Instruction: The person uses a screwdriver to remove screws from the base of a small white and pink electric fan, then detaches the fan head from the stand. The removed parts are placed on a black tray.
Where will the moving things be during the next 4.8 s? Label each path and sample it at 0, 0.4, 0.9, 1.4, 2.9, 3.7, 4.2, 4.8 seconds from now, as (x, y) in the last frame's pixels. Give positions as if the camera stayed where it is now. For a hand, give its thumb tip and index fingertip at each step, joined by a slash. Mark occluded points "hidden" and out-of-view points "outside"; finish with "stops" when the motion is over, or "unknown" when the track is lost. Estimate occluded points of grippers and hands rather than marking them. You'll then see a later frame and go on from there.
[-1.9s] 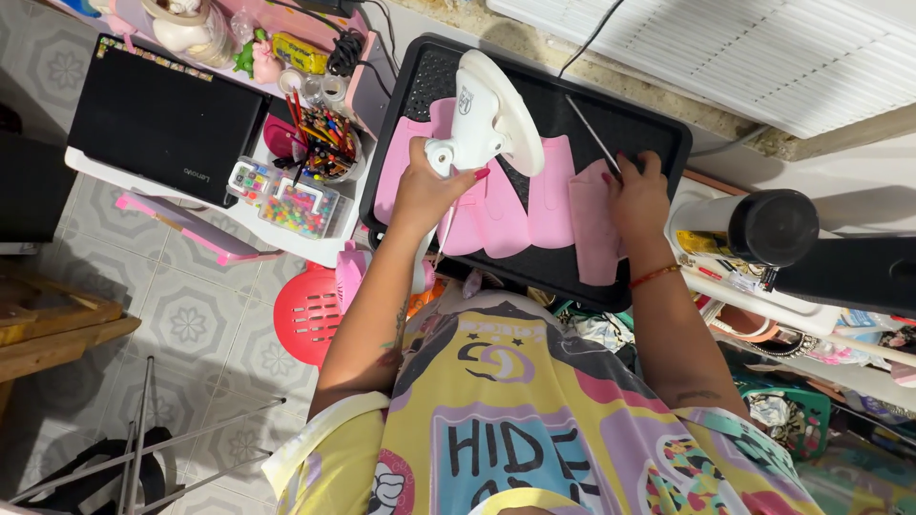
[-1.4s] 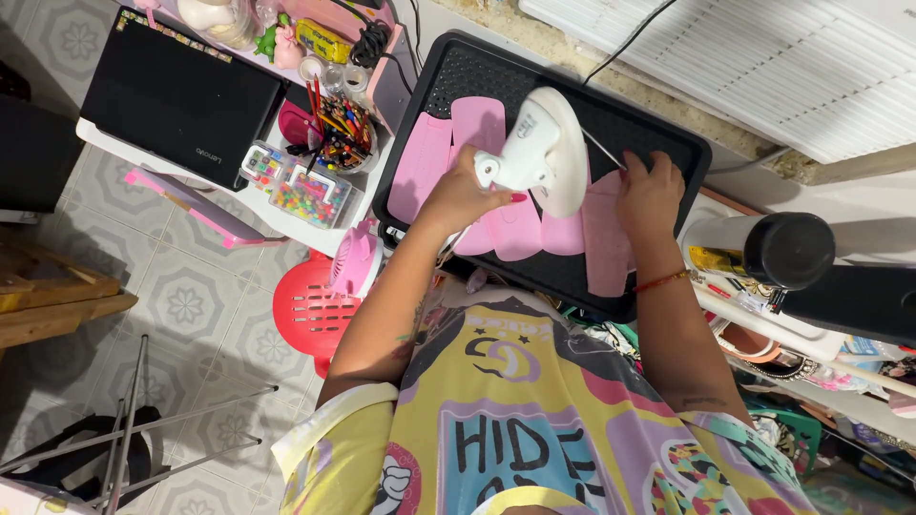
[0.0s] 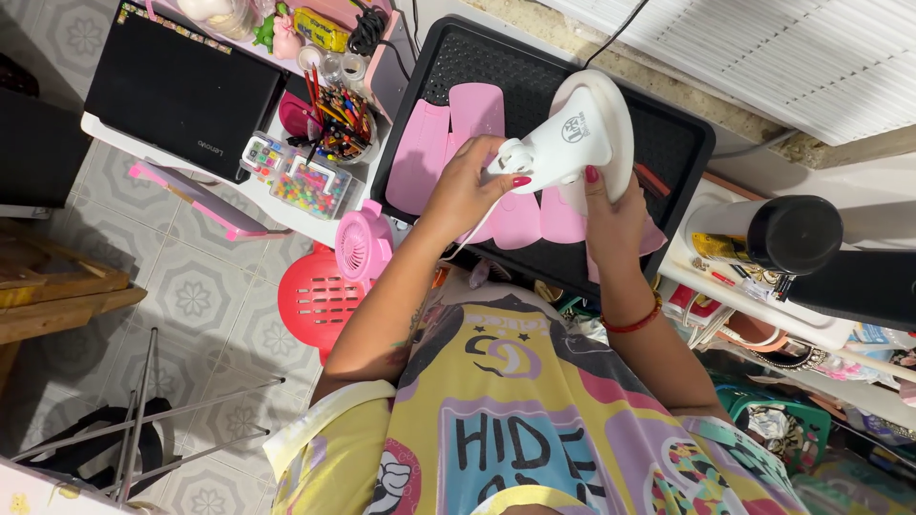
small white and pink electric fan: (517, 157) (482, 149) (469, 143) (465, 138) (470, 129) (467, 128) stops
long red-handled screwdriver: (647, 176) (618, 150) (643, 144) (554, 198) (551, 198) (551, 192) (543, 193) (539, 190)
left hand: (515, 179)/(508, 147) (485, 167)/(472, 147) (475, 163)/(457, 140) (473, 155)/(454, 130) (477, 148)/(457, 123) (475, 146)/(455, 121) stops
right hand: (588, 170)/(596, 158) (643, 152)/(652, 143) (658, 185)/(665, 182) (600, 238)/(595, 216) (573, 243)/(598, 202) (583, 226)/(595, 214) (582, 219)/(574, 221) (567, 235)/(588, 206)

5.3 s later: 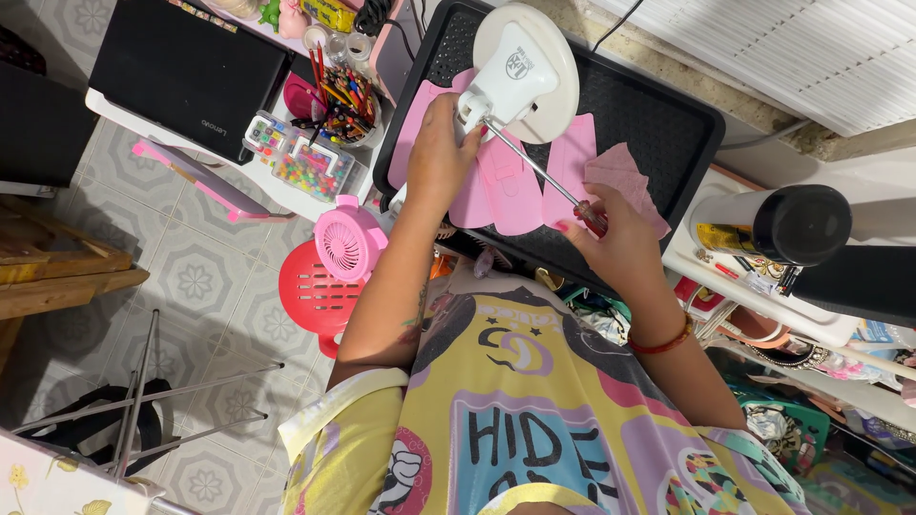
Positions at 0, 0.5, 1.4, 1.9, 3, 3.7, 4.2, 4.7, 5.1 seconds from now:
right hand: (568, 226)/(590, 194) (573, 216)/(595, 184) (581, 221)/(587, 195) (596, 202)/(607, 179) (579, 225)/(583, 205) (586, 211)/(583, 196) (578, 220)/(585, 195) (586, 206)/(591, 189) (575, 210)/(583, 186)

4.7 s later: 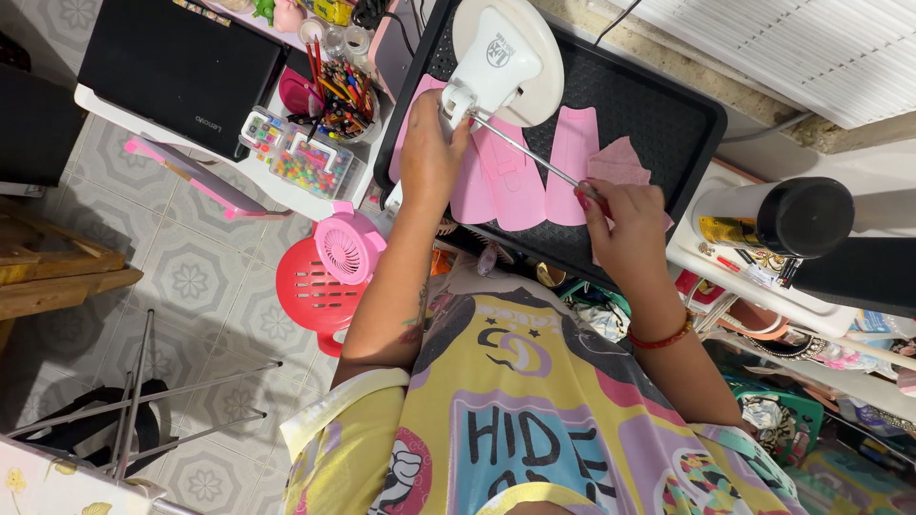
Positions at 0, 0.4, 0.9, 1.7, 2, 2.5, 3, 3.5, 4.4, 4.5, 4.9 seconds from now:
small white and pink electric fan: (458, 100) (458, 99) (460, 99) (463, 98) (467, 100) (467, 101) (461, 101) (447, 102) (503, 123) stops
long red-handled screwdriver: (545, 164) (542, 170) (541, 170) (544, 171) (539, 170) (551, 164) (590, 152) (617, 135) (625, 141) stops
left hand: (467, 122)/(443, 97) (465, 121)/(442, 96) (467, 122)/(443, 97) (469, 120)/(446, 93) (475, 121)/(452, 95) (475, 121)/(453, 95) (470, 121)/(445, 98) (457, 120)/(428, 97) (502, 155)/(490, 111) (501, 160)/(491, 114) (502, 153)/(491, 112)
right hand: (582, 202)/(587, 185) (571, 206)/(579, 182) (568, 213)/(583, 173) (576, 209)/(581, 189) (568, 213)/(583, 176) (585, 199)/(584, 187) (609, 197)/(616, 180) (636, 168)/(637, 153) (513, 150)/(519, 141) (518, 149)/(524, 141) (518, 150)/(514, 142)

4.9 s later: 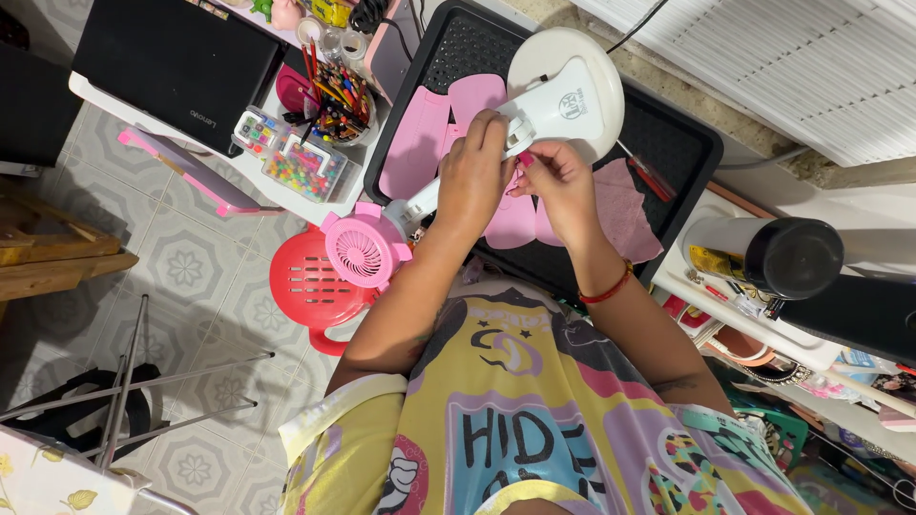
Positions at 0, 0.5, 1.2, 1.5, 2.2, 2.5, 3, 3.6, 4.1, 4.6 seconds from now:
small white and pink electric fan: (514, 130) (515, 131) (512, 131) (513, 131) (474, 120) (472, 118) (466, 116) stops
long red-handled screwdriver: (633, 157) (633, 157) (633, 157) (633, 157) (626, 153) (620, 141) (557, 196) (551, 194) stops
left hand: (510, 163)/(502, 122) (516, 165)/(505, 123) (510, 163)/(507, 118) (512, 164)/(509, 120) (483, 147)/(460, 109) (482, 144)/(458, 107) (475, 142)/(453, 105) stops
right hand: (526, 160)/(523, 152) (524, 164)/(533, 151) (535, 156)/(526, 152) (536, 159)/(529, 153) (637, 180)/(654, 159) (639, 173)/(653, 168) (590, 235)/(592, 211) (582, 229)/(582, 208) (585, 230)/(584, 209) (584, 225)/(573, 213)

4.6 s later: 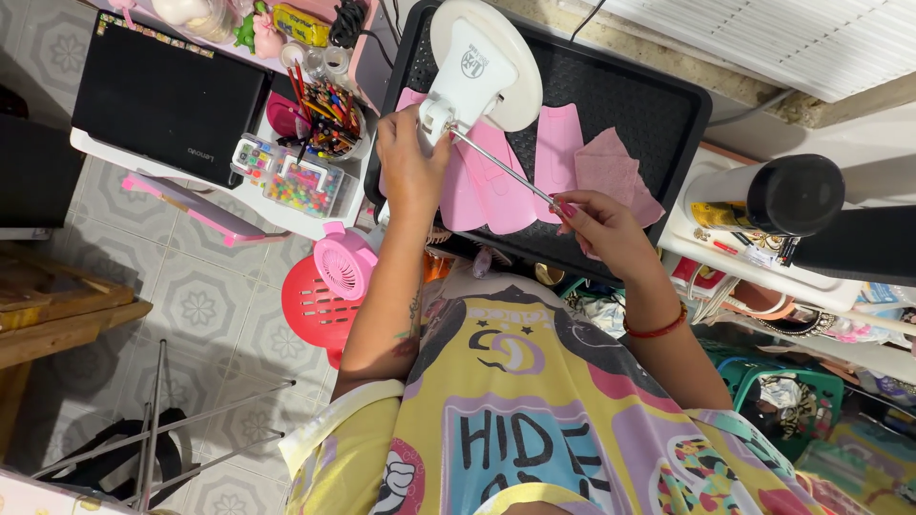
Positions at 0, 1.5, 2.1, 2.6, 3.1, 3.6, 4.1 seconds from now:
right hand: (568, 210)/(556, 200) (562, 216)/(572, 199) (558, 214)/(570, 200) (558, 211)/(569, 194) (557, 210)/(564, 195) (556, 213)/(564, 199) (550, 220)/(552, 203)

